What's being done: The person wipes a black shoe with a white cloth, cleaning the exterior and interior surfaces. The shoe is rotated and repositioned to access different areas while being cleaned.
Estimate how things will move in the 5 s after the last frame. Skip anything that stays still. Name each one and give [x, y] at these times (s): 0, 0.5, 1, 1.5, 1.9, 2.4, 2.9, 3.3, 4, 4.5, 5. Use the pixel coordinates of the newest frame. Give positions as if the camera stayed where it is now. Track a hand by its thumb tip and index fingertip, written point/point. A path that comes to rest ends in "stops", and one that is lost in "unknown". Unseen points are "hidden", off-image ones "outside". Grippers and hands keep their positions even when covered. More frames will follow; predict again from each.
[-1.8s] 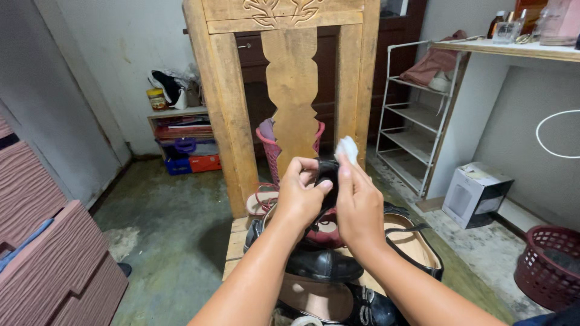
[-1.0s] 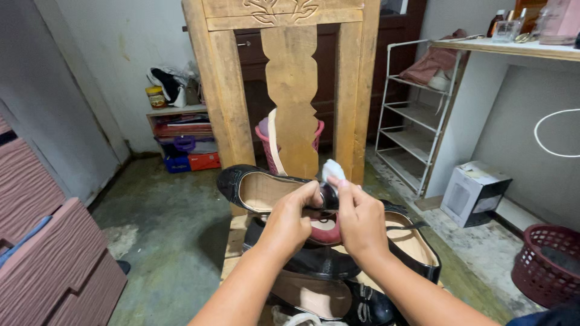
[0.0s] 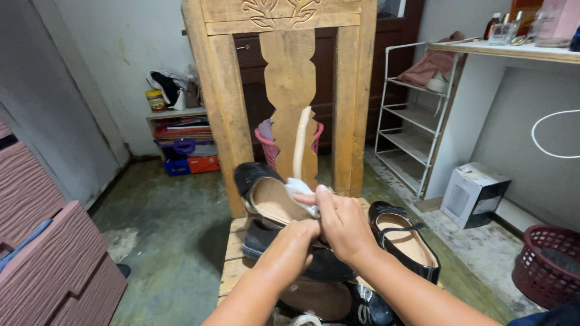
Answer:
black patent shoe with buckle strap: [279, 205] [284, 222] [285, 224] [294, 227] [293, 228] [294, 231] [295, 231] [291, 226] [285, 216] [290, 218] [299, 230]
small white cloth: [301, 192] [308, 201] [315, 209] [332, 207] [328, 184] [333, 196] [329, 196] [304, 209] [319, 206] [312, 200] [303, 232]
left hand: [309, 253]/[322, 234] [309, 269]/[319, 256] [305, 269]/[318, 255] [316, 223]/[321, 215] [322, 194]/[321, 187] [315, 201]/[314, 194] [312, 207]/[313, 205] [275, 214]/[263, 192] [239, 177]/[217, 183] [291, 192]/[250, 181] [290, 214]/[252, 201]
right hand: [320, 185]/[297, 194] [323, 201]/[311, 208] [333, 200]/[323, 220] [338, 212]/[332, 213] [335, 202]/[327, 187] [339, 210]/[332, 197] [336, 208]/[328, 196] [320, 234]/[306, 219] [328, 219]/[322, 214] [321, 216]/[318, 189] [307, 253]/[295, 229]

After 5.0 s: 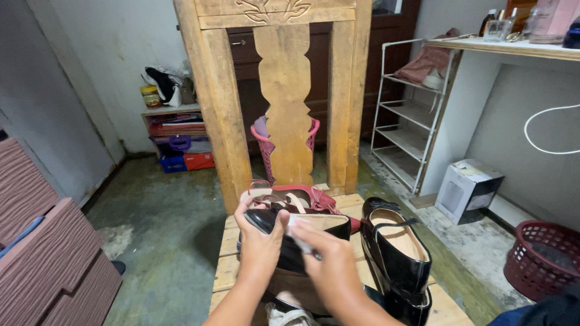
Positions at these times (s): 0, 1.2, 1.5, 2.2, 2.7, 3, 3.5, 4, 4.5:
black patent shoe with buckle strap: [297, 228] [297, 232] [293, 230] [284, 233] [281, 234] [286, 235] [286, 233] stops
small white cloth: [302, 230] [326, 227] [314, 215] [329, 216] [309, 224] [328, 224] [335, 225] [311, 226] [305, 226]
left hand: [289, 212]/[250, 199] [278, 205]/[243, 233] [260, 206]/[240, 235] [236, 211]/[236, 228] [240, 211]/[233, 230] [242, 208]/[229, 234] [241, 206]/[228, 237] [247, 206]/[229, 239] [249, 204]/[230, 237]
right hand: [306, 251]/[294, 227] [334, 243]/[326, 223] [327, 230]/[312, 210] [347, 240]/[331, 218] [331, 238]/[308, 219] [347, 245]/[329, 223] [353, 249]/[336, 226] [325, 242]/[307, 222] [322, 246]/[303, 224]

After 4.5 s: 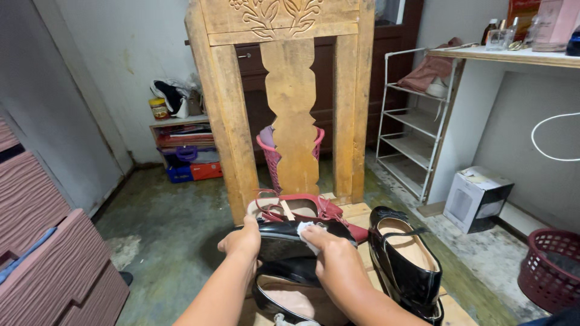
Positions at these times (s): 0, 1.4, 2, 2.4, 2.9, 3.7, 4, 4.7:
black patent shoe with buckle strap: [290, 238] [288, 239] [290, 241] [293, 240] [293, 238] [298, 239] [294, 238] [303, 243]
small white cloth: [307, 234] [311, 229] [335, 230] [345, 232] [342, 231] [347, 235] [314, 228] [306, 233]
left hand: [252, 212]/[233, 245] [254, 216]/[234, 236] [256, 214]/[237, 232] [258, 213]/[238, 232] [261, 213]/[237, 234] [264, 212]/[237, 232] [266, 212]/[237, 229] [271, 219]/[240, 242]
right hand: [324, 253]/[305, 232] [338, 246]/[311, 224] [354, 246]/[333, 225] [360, 251]/[344, 226] [357, 254]/[341, 229] [356, 252]/[346, 228] [333, 247]/[317, 225] [312, 274]/[301, 223]

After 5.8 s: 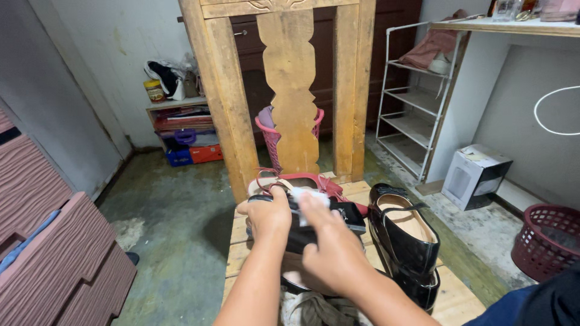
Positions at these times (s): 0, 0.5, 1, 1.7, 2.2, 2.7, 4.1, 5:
small white cloth: [309, 202] [311, 202] [315, 202] [315, 202] [313, 205] [320, 204] [306, 206] [293, 207]
left hand: [277, 188]/[246, 210] [278, 187]/[246, 209] [282, 187]/[248, 209] [282, 187]/[249, 208] [282, 188]/[248, 209] [280, 188]/[245, 210] [275, 191]/[241, 215] [273, 185]/[259, 191]
right hand: [315, 246]/[306, 195] [317, 247]/[307, 197] [325, 248]/[309, 193] [325, 249]/[308, 192] [325, 249]/[306, 193] [328, 250]/[319, 198] [317, 260]/[303, 207] [306, 233]/[290, 209]

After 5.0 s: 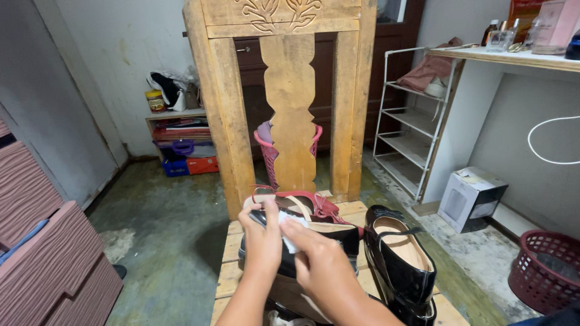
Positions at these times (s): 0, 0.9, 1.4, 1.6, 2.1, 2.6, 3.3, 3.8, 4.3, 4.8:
small white cloth: [291, 226] [287, 225] [282, 220] [283, 223] [284, 230] [286, 233] [291, 233] [323, 230] [308, 229] [315, 224]
left hand: [271, 202]/[258, 208] [269, 206]/[268, 204] [271, 210]/[272, 207] [270, 212]/[271, 209] [269, 217]/[269, 214] [270, 218]/[268, 214] [271, 216]/[268, 215] [269, 214]/[264, 218] [261, 213]/[246, 224] [264, 216]/[248, 231]
right hand: [303, 254]/[289, 228] [300, 246]/[280, 226] [286, 224]/[274, 213] [289, 233]/[277, 223] [290, 240]/[277, 226] [293, 243]/[281, 229] [306, 246]/[289, 227] [333, 249]/[321, 223] [323, 249]/[305, 221] [325, 242]/[318, 223]

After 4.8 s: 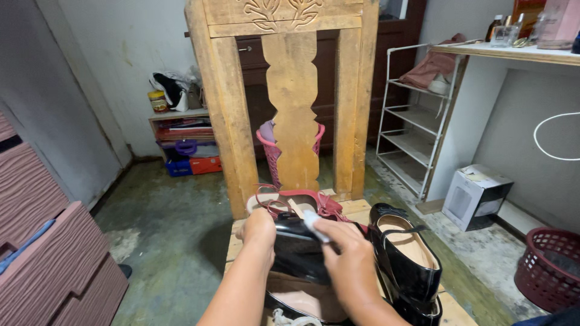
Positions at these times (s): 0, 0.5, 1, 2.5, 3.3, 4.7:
black patent shoe with buckle strap: [299, 235] [302, 236] [309, 236] [304, 245] [308, 242] [298, 231]
small white cloth: [315, 225] [327, 225] [340, 223] [328, 221] [352, 220] [342, 219]
left hand: [264, 216]/[248, 231] [260, 215]/[245, 235] [270, 219]/[239, 202] [271, 244]/[252, 194] [267, 246]/[250, 203] [325, 241]/[325, 235]
right hand: [326, 243]/[318, 223] [331, 247]/[328, 222] [348, 240]/[347, 223] [338, 233]/[333, 218] [353, 229]/[353, 219] [334, 219]/[332, 214]

